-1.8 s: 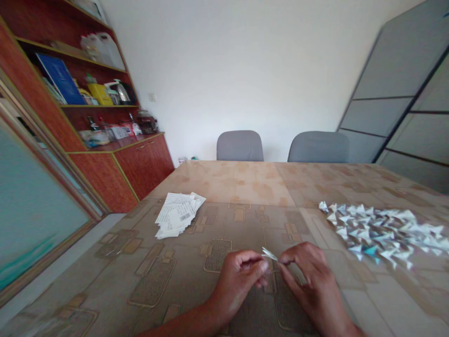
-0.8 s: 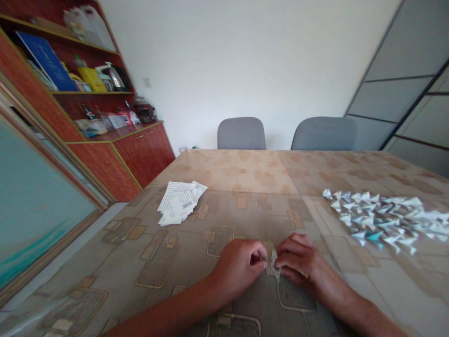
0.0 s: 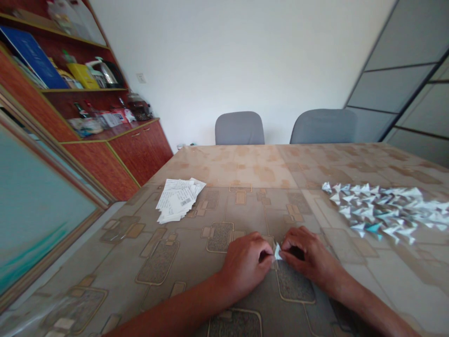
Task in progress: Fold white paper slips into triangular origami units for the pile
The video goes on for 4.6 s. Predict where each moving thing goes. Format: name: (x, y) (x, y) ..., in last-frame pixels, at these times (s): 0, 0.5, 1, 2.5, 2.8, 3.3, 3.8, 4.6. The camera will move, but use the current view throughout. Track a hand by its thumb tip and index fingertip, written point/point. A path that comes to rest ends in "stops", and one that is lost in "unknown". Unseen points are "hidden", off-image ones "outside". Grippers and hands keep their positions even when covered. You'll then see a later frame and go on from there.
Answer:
folded white paper origami unit: (277, 253) (276, 252) (276, 252) (279, 243) (278, 252) (279, 249) (280, 260) (278, 263)
left hand: (271, 258)/(272, 260) (269, 257)/(270, 260) (273, 258)/(271, 255) (279, 252)/(277, 245) (278, 253)/(278, 266) (277, 253)/(278, 267) (280, 253)/(284, 255) (274, 258)/(276, 258)
right hand: (282, 249)/(285, 257) (283, 250)/(285, 254) (281, 247)/(282, 253) (281, 246)/(283, 256) (281, 250)/(283, 258) (283, 250)/(283, 253) (285, 258)/(285, 265) (280, 259)/(284, 269)

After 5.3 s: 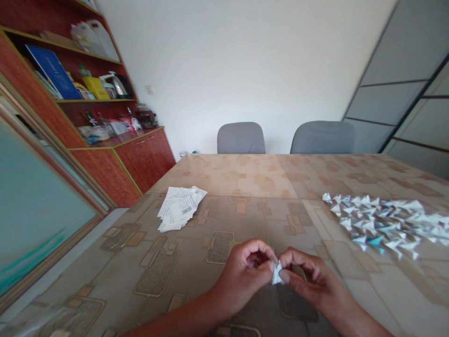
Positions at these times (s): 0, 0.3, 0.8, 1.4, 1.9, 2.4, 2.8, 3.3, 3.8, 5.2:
folded white paper origami unit: (277, 272) (278, 272) (278, 272) (278, 274) (278, 274) (280, 261) (277, 258) (276, 257) (276, 259) (279, 261)
left hand: (276, 267)/(276, 267) (277, 253)/(275, 266) (278, 259)/(277, 266) (282, 265)/(275, 268) (279, 263)/(275, 268) (279, 267)/(276, 257) (276, 265)/(275, 267) (279, 268)/(276, 269) (278, 266)/(280, 270) (274, 265)/(277, 270)
right hand: (278, 271)/(280, 280) (281, 271)/(279, 280) (282, 271)/(281, 279) (280, 272)/(280, 280) (281, 271)/(282, 279) (282, 263)/(284, 270) (285, 262)/(285, 263) (285, 264)/(283, 262) (286, 261)/(283, 271) (293, 260)/(285, 260)

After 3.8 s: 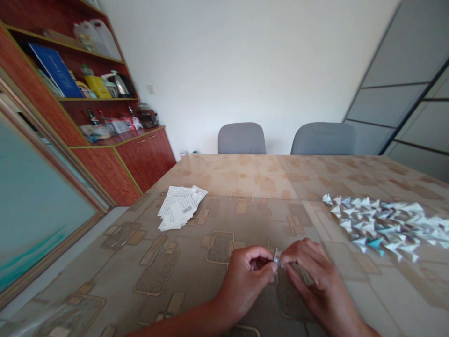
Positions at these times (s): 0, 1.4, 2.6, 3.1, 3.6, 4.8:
folded white paper origami unit: (276, 259) (279, 262) (283, 273) (282, 270) (278, 271) (279, 265)
left hand: (278, 266)/(280, 270) (274, 266)/(277, 270) (283, 274)/(279, 279) (286, 271)/(278, 277) (278, 272)/(278, 279) (273, 267)/(277, 275)
right hand: (286, 262)/(283, 272) (293, 261)/(285, 261) (288, 273)/(274, 260) (292, 274)/(276, 266) (288, 275)/(283, 278) (290, 268)/(283, 268)

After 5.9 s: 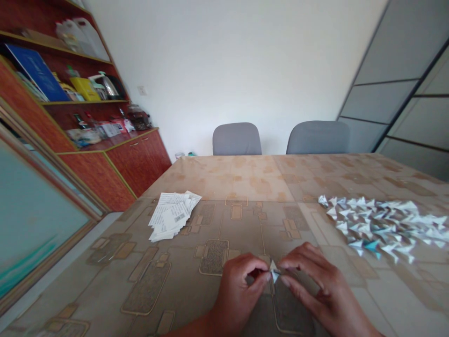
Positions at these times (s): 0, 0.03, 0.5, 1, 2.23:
folded white paper origami unit: (274, 271) (274, 271) (281, 274) (285, 278) outside
right hand: (284, 273)/(281, 275) (283, 275)/(281, 277) (284, 268)/(285, 276) (283, 272)/(286, 280) outside/(443, 234)

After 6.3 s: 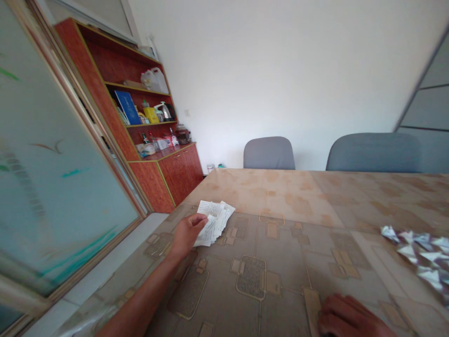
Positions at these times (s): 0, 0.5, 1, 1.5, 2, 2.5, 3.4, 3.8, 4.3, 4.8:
white printed paper slip: (208, 226) (208, 219) (238, 240) (278, 268) (301, 283) (315, 323) (314, 320) (314, 319) (315, 307) (316, 307)
left hand: (211, 220)/(209, 223) (208, 215)/(203, 209) (232, 228)/(224, 223) (272, 264)/(270, 272) (292, 276)/(293, 289) outside/(305, 330) outside outside outside outside

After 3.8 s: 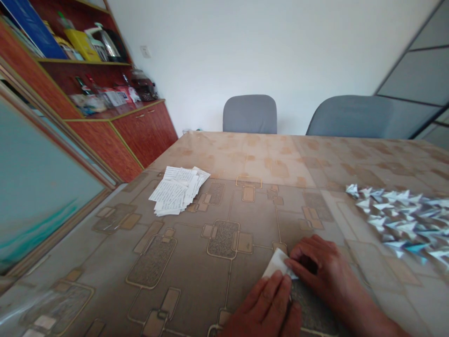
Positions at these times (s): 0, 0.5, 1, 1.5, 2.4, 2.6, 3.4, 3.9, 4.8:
white printed paper slip: (279, 266) (281, 257) (281, 256) (288, 257) (288, 256) (291, 257) (284, 256) (284, 254) (290, 264)
left hand: (295, 324)/(294, 305) (294, 313)/(297, 293) (295, 312)/(303, 296) (297, 305)/(295, 275) outside/(296, 273) outside/(297, 273) (274, 273)/(270, 270) (279, 264)/(274, 266) (276, 252)/(275, 262)
right hand: (286, 257)/(296, 269) (288, 251)/(298, 262) (290, 251)/(297, 262) (312, 245)/(312, 251) unknown

